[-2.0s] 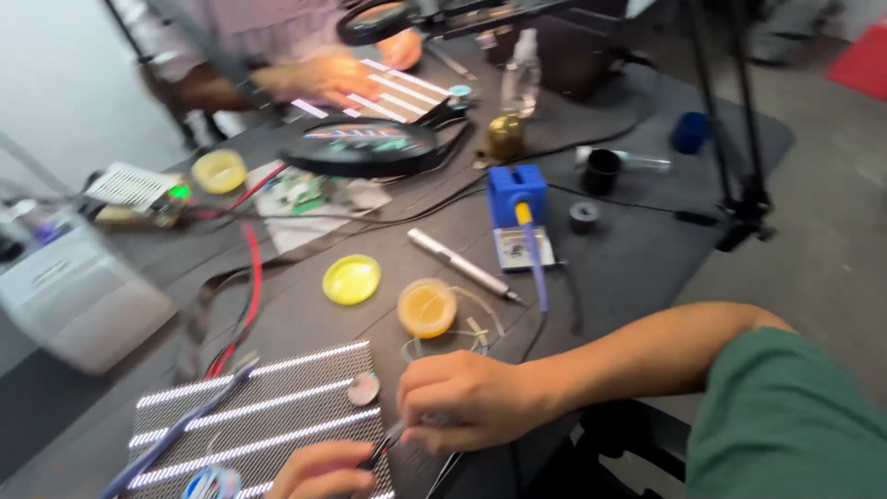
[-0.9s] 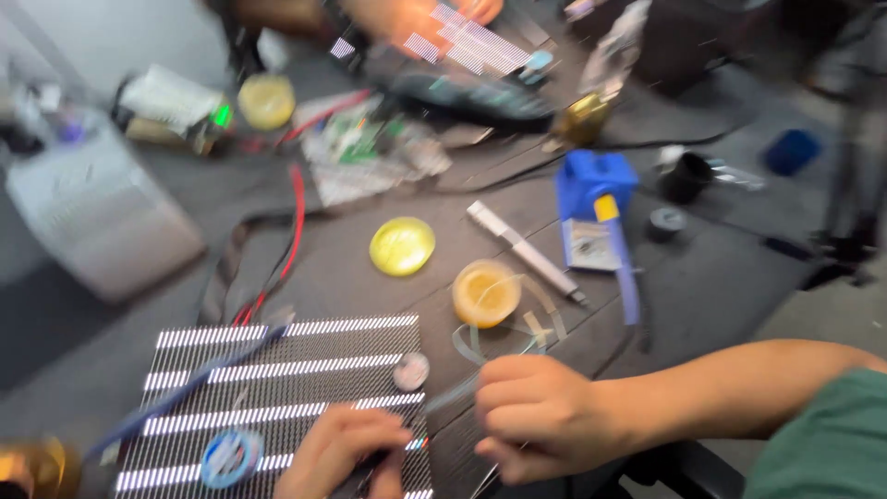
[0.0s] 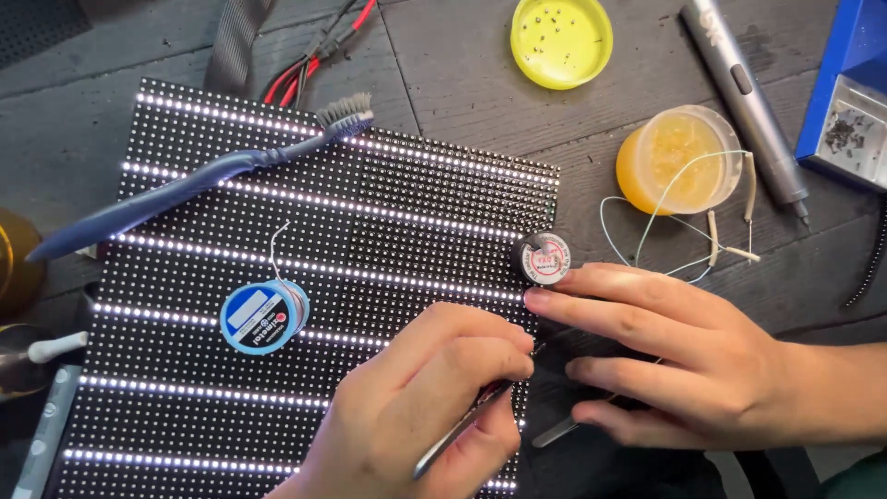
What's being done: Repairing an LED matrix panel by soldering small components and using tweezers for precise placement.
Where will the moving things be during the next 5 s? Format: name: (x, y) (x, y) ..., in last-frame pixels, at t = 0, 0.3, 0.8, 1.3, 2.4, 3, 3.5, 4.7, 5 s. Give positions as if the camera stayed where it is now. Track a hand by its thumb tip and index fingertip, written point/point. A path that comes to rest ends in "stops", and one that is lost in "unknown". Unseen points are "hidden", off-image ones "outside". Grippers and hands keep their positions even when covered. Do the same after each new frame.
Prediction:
black curved-tip tweezers: (471, 413) (474, 409) (456, 437) (453, 435) stops
left hand: (510, 388)/(524, 370) (500, 390)/(515, 374) (478, 377)/(501, 374) (480, 370)/(497, 374) (466, 383)/(495, 369) (469, 395)/(494, 370) (465, 391)/(486, 372) (465, 383)/(471, 387) (461, 389)/(477, 383)
right hand: (580, 417)/(582, 370) (572, 414)/(583, 371) (557, 410)/(560, 368) (551, 405)/(547, 362) (550, 413)/(547, 369) (545, 413)/(540, 370) (541, 414)/(539, 370) stops

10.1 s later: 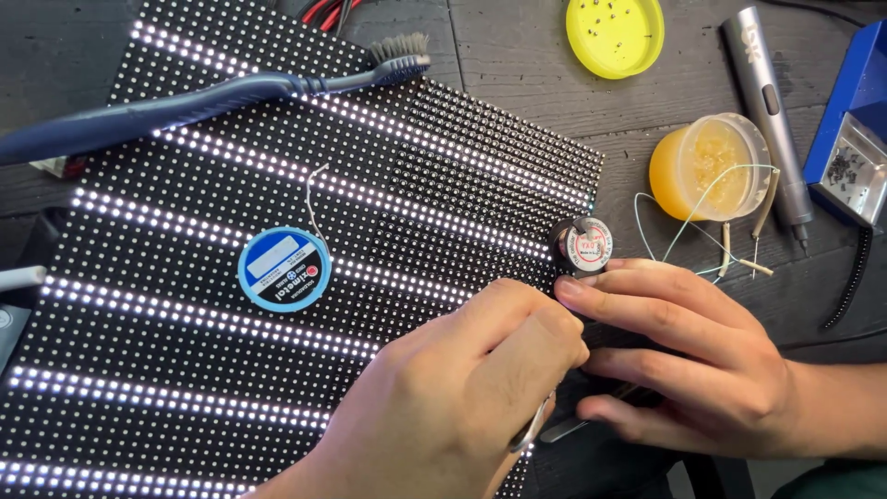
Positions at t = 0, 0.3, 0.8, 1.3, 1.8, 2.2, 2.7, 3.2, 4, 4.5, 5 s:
black curved-tip tweezers: (535, 419) (536, 415) (539, 418) (539, 408) (538, 396) (645, 394) (691, 418) (652, 398) (598, 392) (604, 393) (589, 395)
left hand: (546, 367)/(576, 355) (549, 366)/(577, 355) (549, 362)/(581, 355) (547, 380)/(579, 360) (568, 366)/(584, 355) (609, 406)/(627, 410) (682, 449)/(688, 449) (678, 416)/(642, 393) (614, 383)/(617, 358) (616, 380)/(622, 366) (601, 382)/(607, 353)
right hand: (584, 411)/(586, 363) (589, 413)/(584, 363) (588, 414)/(589, 364) (593, 414)/(599, 366) (597, 418)/(607, 368) (650, 410)/(641, 330) (700, 415)/(661, 364) (671, 409)/(682, 368) (662, 421)/(712, 385) stops

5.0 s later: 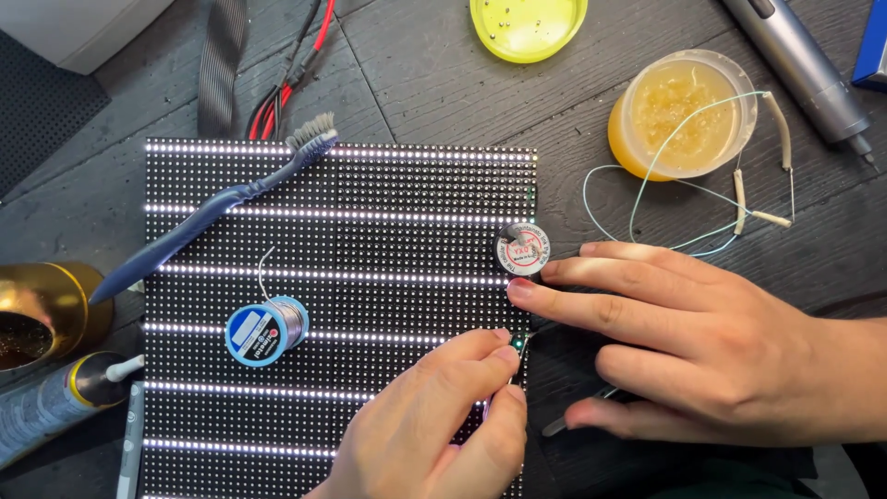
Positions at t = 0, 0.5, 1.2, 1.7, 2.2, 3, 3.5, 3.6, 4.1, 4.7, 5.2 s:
black curved-tip tweezers: (489, 402) (487, 402) (487, 400) (491, 403) (492, 404) (489, 405) (480, 471) (479, 485) outside outside (396, 478)
left hand: (506, 386)/(507, 358) (507, 389)/(502, 359) (502, 393)/(504, 387) (506, 399)/(506, 386) (504, 397)/(505, 383) (504, 401)/(505, 385) (513, 440)/(513, 415) (518, 448)/(517, 431) outside outside (452, 440)/(444, 434)
right hand: (566, 426)/(642, 374) (566, 426)/(636, 375) (563, 425)/(632, 374) (566, 426)/(628, 374) (566, 425)/(630, 375) (564, 424)/(635, 375) (582, 475)/(644, 406) (585, 487)/(636, 412) outside/(630, 479) outside/(656, 492) (578, 437)/(578, 391)

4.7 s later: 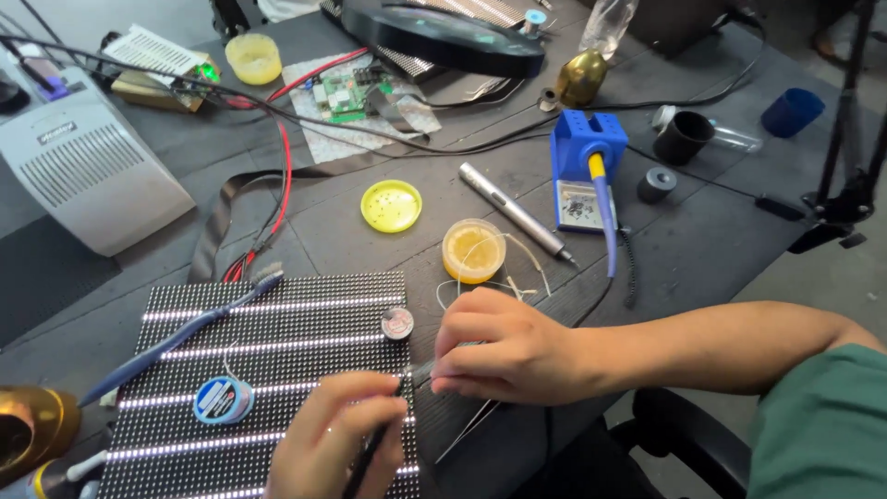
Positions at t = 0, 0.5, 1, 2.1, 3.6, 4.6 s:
black curved-tip tweezers: (374, 441) (324, 410) (343, 407) (351, 392) (350, 397) (346, 399)
left hand: (397, 416)/(404, 408) (354, 388)/(348, 376) (357, 386)/(359, 382) (368, 373)/(368, 374) (367, 376)/(366, 379) (364, 378)/(361, 380)
right hand: (437, 387)/(442, 376) (423, 387)/(425, 372) (419, 410)/(444, 374) (424, 396)/(454, 367) stops

